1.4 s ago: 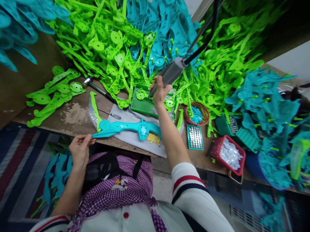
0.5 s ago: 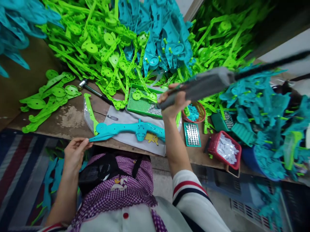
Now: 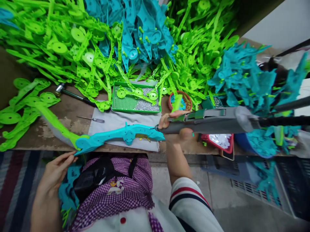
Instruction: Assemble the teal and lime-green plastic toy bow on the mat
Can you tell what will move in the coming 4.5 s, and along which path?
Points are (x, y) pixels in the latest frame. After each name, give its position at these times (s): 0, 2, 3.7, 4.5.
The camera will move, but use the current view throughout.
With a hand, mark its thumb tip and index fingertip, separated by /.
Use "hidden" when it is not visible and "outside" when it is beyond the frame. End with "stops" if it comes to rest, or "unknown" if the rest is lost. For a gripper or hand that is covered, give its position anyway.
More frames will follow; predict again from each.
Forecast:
grey electric screwdriver: hidden (88, 90) (64, 105) (54, 75)
teal and lime-green toy bow: (126, 133) (135, 139) (135, 139) (128, 136)
left hand: (75, 156)/(72, 153) (109, 134)/(92, 107) (110, 127)/(89, 116) (94, 119)/(75, 106)

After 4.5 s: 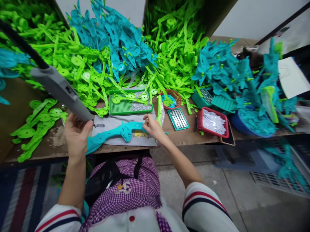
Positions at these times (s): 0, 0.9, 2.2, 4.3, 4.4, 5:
grey electric screwdriver: (62, 92) (75, 70) stops
teal and lime-green toy bow: (124, 130) (120, 131) (111, 138) (123, 131) (122, 131) (124, 133)
left hand: (95, 119)/(79, 111) (76, 142)/(69, 138) (69, 152)/(69, 149) unknown
right hand: (144, 124)/(141, 119) (140, 123)/(137, 121) (89, 156)/(94, 159) (165, 105)/(167, 108) (166, 104)/(167, 107) (168, 108)/(169, 109)

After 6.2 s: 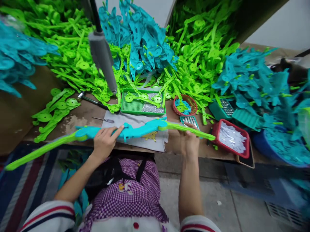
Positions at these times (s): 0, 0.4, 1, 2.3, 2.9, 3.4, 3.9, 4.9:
teal and lime-green toy bow: (126, 132) (123, 132) (122, 134) (122, 134) (122, 134) (121, 134) (119, 134) (124, 132)
small black-handled hammer: (92, 101) (92, 101) (87, 102) (122, 141) (160, 162) (167, 151) (173, 151) (172, 161)
left hand: (114, 136)/(123, 129) (112, 130)/(117, 123) (91, 106)/(101, 100) (122, 146)/(128, 149) (119, 138)/(124, 126) (141, 140)/(146, 130) (140, 140)/(146, 132) (145, 138)/(150, 130)
right hand: (185, 131)/(186, 128) (152, 139)/(151, 144) (127, 139)/(126, 144) (118, 125)/(117, 128) (157, 149)/(155, 151) (167, 148)/(162, 151) (172, 149)/(166, 153) (172, 153)/(171, 146)

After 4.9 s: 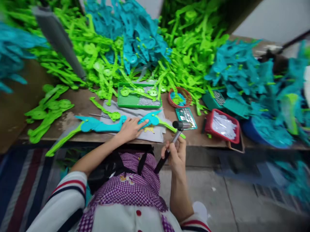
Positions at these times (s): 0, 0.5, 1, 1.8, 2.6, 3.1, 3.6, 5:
teal and lime-green toy bow: (122, 124) (125, 125) (121, 126) (112, 128) (120, 117) (123, 116) (123, 119) (118, 117)
small black-handled hammer: (170, 148) (109, 136) (100, 128) (89, 107) (94, 114) stops
small thin hand screwdriver: (99, 115) hidden hidden hidden (141, 135) hidden hidden hidden
left hand: (142, 129)/(147, 121) (54, 146)/(48, 146) (55, 144)/(58, 147) (50, 152)/(46, 149) (12, 140)/outside unknown
right hand: (169, 140)/(168, 134) (107, 141)/(99, 134) (94, 135)/(86, 127) (79, 109)/(75, 103) (134, 136)/(130, 132) (158, 116)/(153, 109) (152, 116)/(150, 110) (154, 120)/(148, 116)

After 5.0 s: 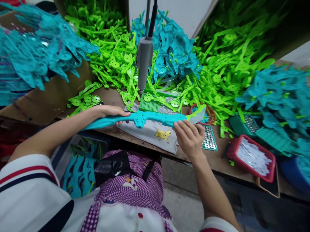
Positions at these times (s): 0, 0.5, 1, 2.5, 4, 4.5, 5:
teal and lime-green toy bow: (139, 119) (141, 112) (142, 107) (124, 132) hidden hidden hidden
teal bow half-shell: hidden hidden hidden hidden (26, 63) outside (109, 92)
left hand: (131, 114)/(123, 119) (107, 113)/(111, 109) (109, 108)/(114, 104) (82, 146)/(82, 134) (34, 79)/(41, 87) (4, 65)/(3, 65) (132, 146)/(132, 145)
right hand: (173, 130)/(169, 125) (176, 119)/(173, 114) (136, 111)/(136, 103) (123, 155)/(113, 153) (114, 155)/(110, 154) (126, 152)/(122, 151) (126, 131)/(127, 115)

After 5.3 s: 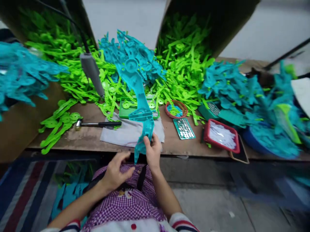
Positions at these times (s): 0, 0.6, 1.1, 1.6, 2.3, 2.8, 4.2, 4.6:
teal bow half-shell: (142, 114) (149, 103) (150, 104) (151, 105) (149, 103) (149, 103) (176, 122) (139, 138)
left hand: (133, 164)/(131, 152) (149, 134)/(145, 127) (150, 134)/(146, 125) (150, 134)/(146, 122) (149, 133)/(145, 122) (149, 133)/(145, 124) (141, 161)/(141, 151) (137, 154)/(136, 148)
right hand: (143, 136)/(143, 133) (185, 136)/(182, 137) (183, 136)/(181, 137) (153, 119)/(150, 121) (156, 122)/(153, 118) (178, 127)/(177, 128) (176, 133)/(171, 133) (154, 135)/(148, 135)

